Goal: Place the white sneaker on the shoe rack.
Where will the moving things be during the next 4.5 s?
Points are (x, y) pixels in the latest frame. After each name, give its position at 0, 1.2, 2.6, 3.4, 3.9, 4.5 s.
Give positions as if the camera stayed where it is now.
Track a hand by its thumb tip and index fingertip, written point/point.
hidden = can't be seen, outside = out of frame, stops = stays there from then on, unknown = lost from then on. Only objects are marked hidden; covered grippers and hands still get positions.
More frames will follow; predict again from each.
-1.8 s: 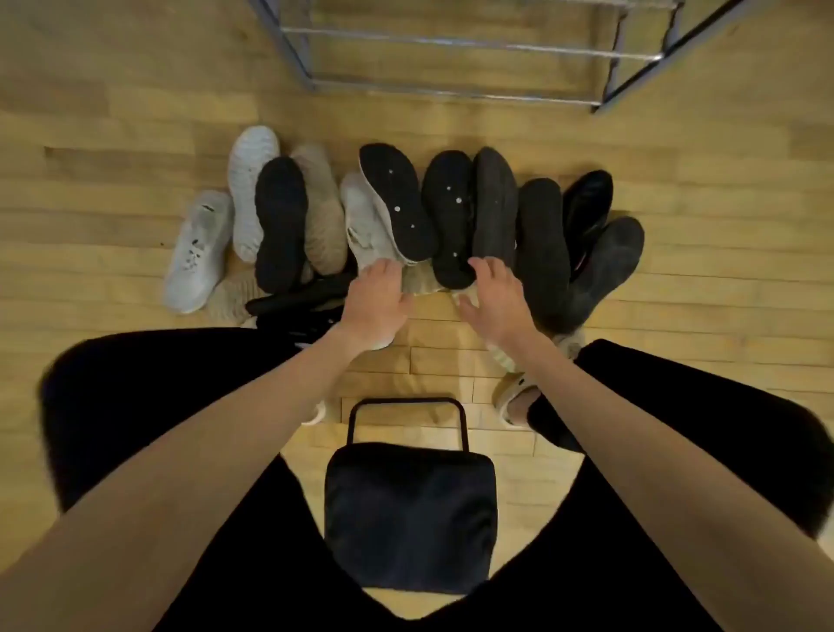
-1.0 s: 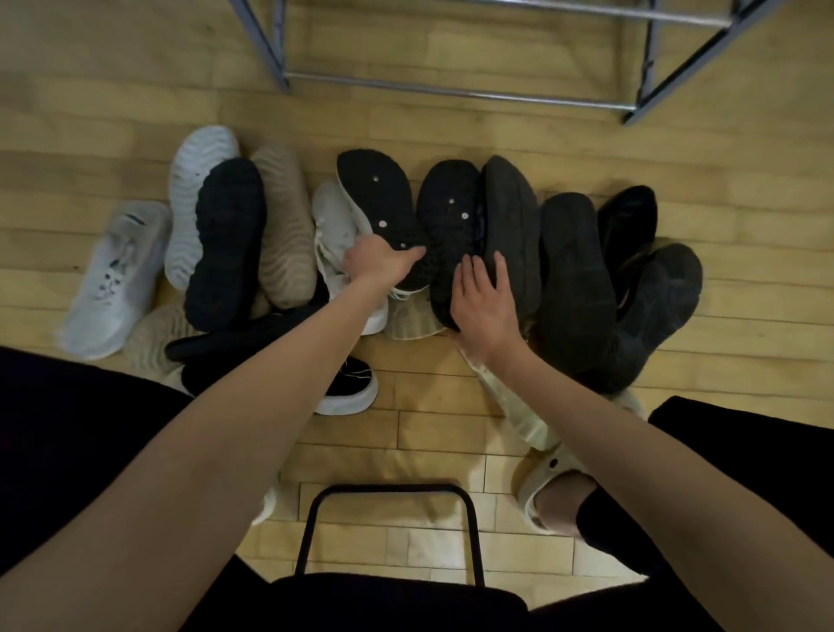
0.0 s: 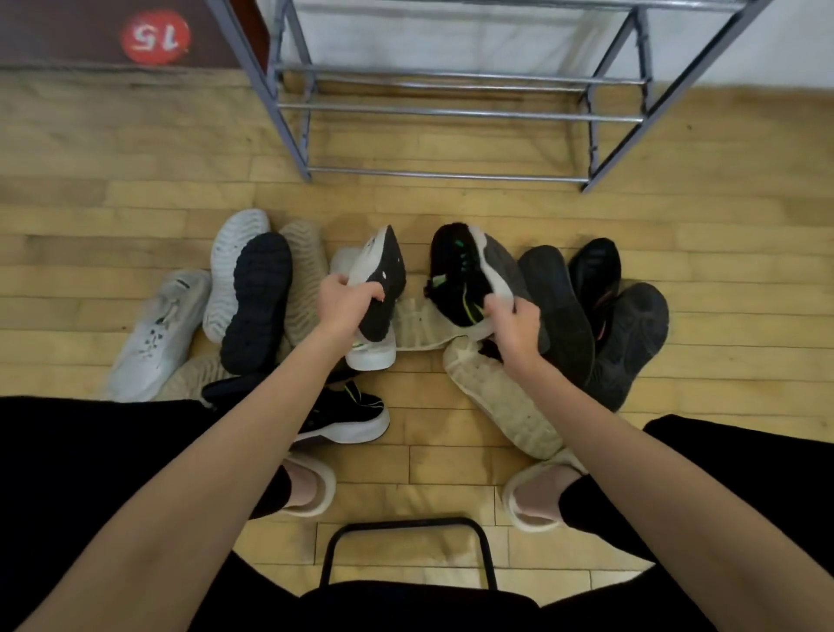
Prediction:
white knit sneaker with green heel tab: (378, 280) (373, 299) (405, 332) (432, 301) (450, 276) (523, 268)
white knit sneaker with green heel tab: (365, 332) (365, 332) (365, 332) (352, 306) (357, 280) (412, 239)
black sneaker with green stripes and white sole: (469, 274) (448, 300) (461, 309) stops
left hand: (386, 293)/(364, 286) (391, 330)/(347, 320) (330, 425)/(349, 404) (367, 326)/(342, 345) (350, 315)/(355, 315) (407, 275)/(405, 271)
right hand: (484, 305)/(488, 311) (418, 322)/(442, 302) (416, 359)/(408, 334) (443, 330)/(436, 317) (444, 287)/(454, 285) (539, 241)/(525, 249)

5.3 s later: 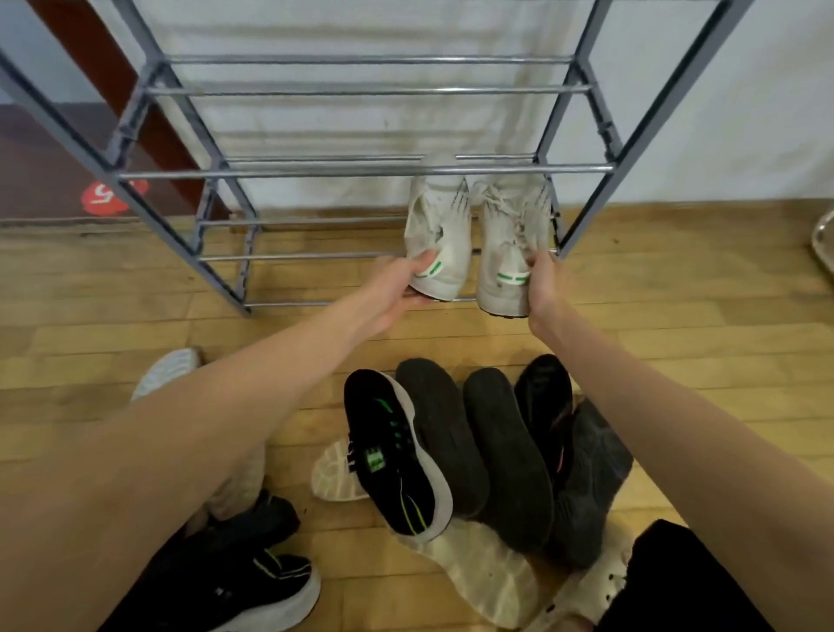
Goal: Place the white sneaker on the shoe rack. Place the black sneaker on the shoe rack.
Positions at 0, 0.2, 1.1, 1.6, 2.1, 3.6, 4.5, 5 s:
white knit sneaker with green heel tab: (512, 245) (520, 221) (515, 200) stops
white knit sneaker with green heel tab: (439, 235) (450, 214) (451, 198) stops
black sneaker with green stripes and white sole: (396, 452) (396, 452) (396, 452) (396, 452) (365, 443) (373, 468) (380, 295) (345, 202)
black sneaker with green stripes and white sole: (248, 593) (248, 593) (248, 593) (248, 593) (209, 610) (187, 574) (240, 307) (269, 204)
left hand: (437, 259)/(432, 260) (446, 253)/(442, 253) (402, 331)/(407, 334) (267, 553)/(263, 564) (266, 606)/(250, 594) (158, 592)/(130, 576) (204, 365)/(194, 342) (257, 243)/(264, 226)
right hand: (533, 255)/(514, 253) (538, 241)/(521, 238) (449, 368)/(462, 347) (360, 524)/(385, 436) (369, 526)/(389, 440) (373, 499)/(371, 474) (351, 363)/(392, 316) (321, 247)/(357, 223)

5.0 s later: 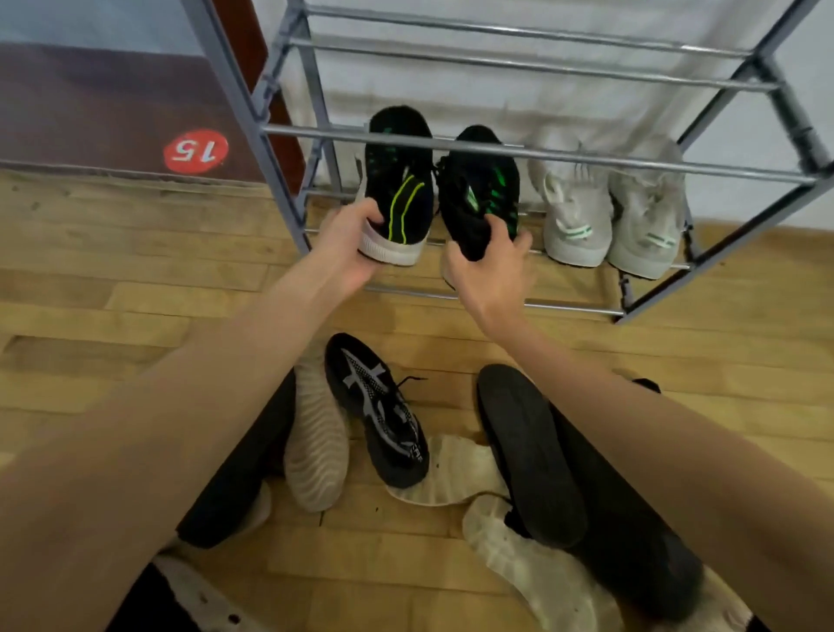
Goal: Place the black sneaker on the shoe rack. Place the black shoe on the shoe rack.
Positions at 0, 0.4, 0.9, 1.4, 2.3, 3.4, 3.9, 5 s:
black sneaker with green stripes and white sole: (478, 192) (450, 180) (451, 217) stops
black sneaker with green stripes and white sole: (396, 185) (378, 179) (376, 215) stops
black shoe with grey pattern: (241, 469) (241, 469) (241, 469) (236, 429) (246, 440) (405, 370) (498, 298) (527, 288)
black shoe with grey pattern: (377, 408) (377, 408) (377, 408) (378, 371) (390, 416) (525, 330) (578, 293) (596, 291)
left hand: (383, 227)/(387, 209) (374, 217)/(372, 214) (347, 289)/(355, 284) (255, 486)/(194, 458) (272, 499)/(218, 475) (387, 373)/(411, 385) (481, 307)/(507, 315) (507, 301)/(502, 310)
right hand: (452, 239)/(487, 217) (423, 211)/(464, 197) (419, 346)/(448, 292) (364, 478)/(374, 397) (386, 490)/(377, 443) (498, 371)/(539, 344) (568, 334)/(588, 300) (580, 348)/(590, 299)

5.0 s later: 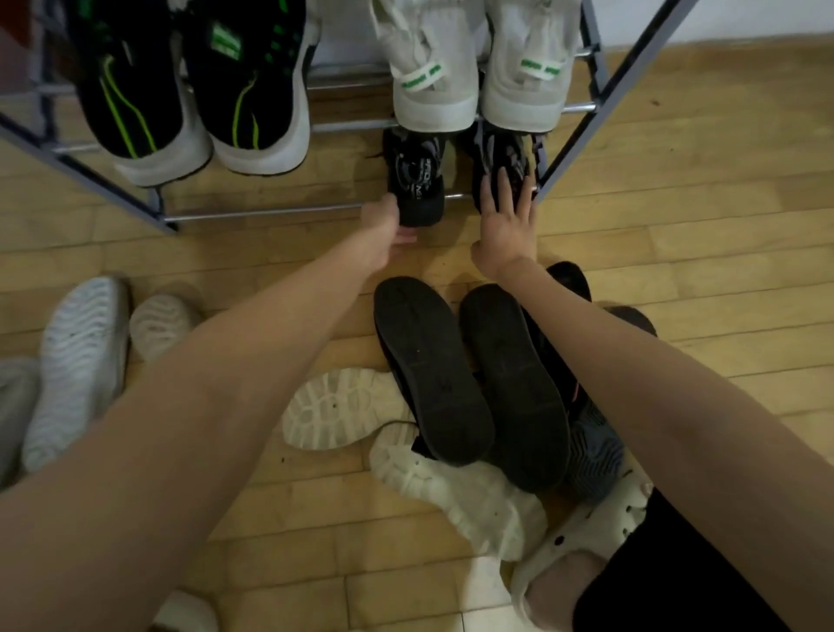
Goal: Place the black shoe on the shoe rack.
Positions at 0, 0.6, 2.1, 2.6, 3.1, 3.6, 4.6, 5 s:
black shoe with flat dark grey sole: (433, 369) (431, 369) (178, 374) (137, 371) (184, 397) (203, 389) (185, 204) (193, 201)
black shoe with flat dark grey sole: (515, 386) (515, 386) (378, 373) (291, 387) (263, 307) (294, 314) (314, 181) (310, 187)
left hand: (387, 197)/(392, 209) (402, 373)/(366, 371) (174, 418)/(160, 399) (171, 430)/(129, 407) (176, 476)/(157, 442) (210, 467)/(147, 424) (227, 230)/(174, 223) (230, 214)/(160, 199)
right hand: (485, 239)/(490, 175) (518, 363)/(551, 312) (370, 363)/(405, 318) (243, 288)/(256, 316) (261, 316)/(294, 274) (332, 393)/(358, 317) (297, 200)/(360, 169) (308, 224)/(341, 169)

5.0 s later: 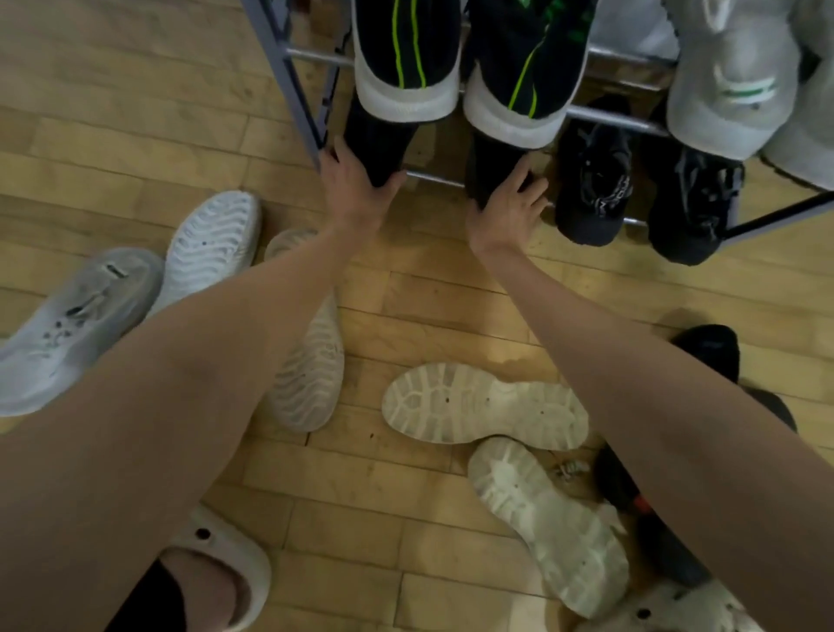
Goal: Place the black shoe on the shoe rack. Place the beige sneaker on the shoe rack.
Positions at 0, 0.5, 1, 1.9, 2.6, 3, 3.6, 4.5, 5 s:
beige sneaker with cream sole: (549, 525) (549, 525) (519, 495) (389, 376) (335, 357) (435, 350) outside outside outside
beige sneaker with cream sole: (485, 407) (485, 407) (485, 407) (477, 411) (533, 370) (676, 400) hidden outside outside
left hand: (402, 169)/(334, 132) (410, 370)/(401, 334) (470, 498)/(491, 453) (365, 467)/(310, 391) (346, 448)/(257, 402) (402, 430)/(339, 354) (782, 387)/(806, 300) outside outside
right hand: (474, 204)/(531, 157) (522, 394)/(541, 340) (534, 596)/(560, 491) (529, 460)/(562, 373) (521, 440)/(594, 408) (729, 427)/(657, 409) outside outside outside

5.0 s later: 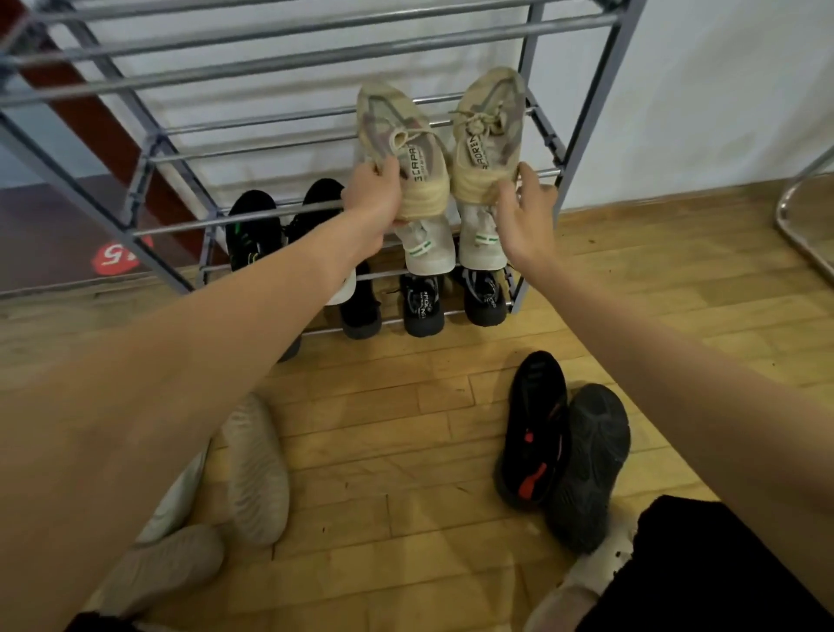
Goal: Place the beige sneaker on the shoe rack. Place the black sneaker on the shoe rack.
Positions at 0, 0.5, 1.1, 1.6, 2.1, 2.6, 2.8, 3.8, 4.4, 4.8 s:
black sneaker with red accents: (533, 429) (533, 429) (535, 424) (535, 421) (479, 411) (432, 455) (431, 455) (106, 299) (152, 184) (166, 170)
black sneaker with red accents: (588, 466) (588, 466) (594, 451) (594, 453) (566, 431) (516, 444) (515, 446) (327, 289) (236, 156) (230, 151)
left hand: (385, 158)/(397, 175) (443, 358)/(423, 328) (539, 483)/(504, 459) (520, 468)/(493, 456) (452, 467)/(441, 436) (386, 542)/(391, 497) (401, 531)/(385, 461) (35, 417)/(125, 331) (126, 220)/(148, 195) (153, 203)/(164, 189)
right hand: (505, 180)/(502, 173) (539, 371)/(565, 350) (559, 485)/(608, 460) (542, 490)/(605, 460) (525, 448)/(593, 434) (480, 477)/(544, 437) (485, 467)/(542, 435) (352, 331)/(367, 285) (265, 176)/(277, 178) (269, 159)/(272, 161)

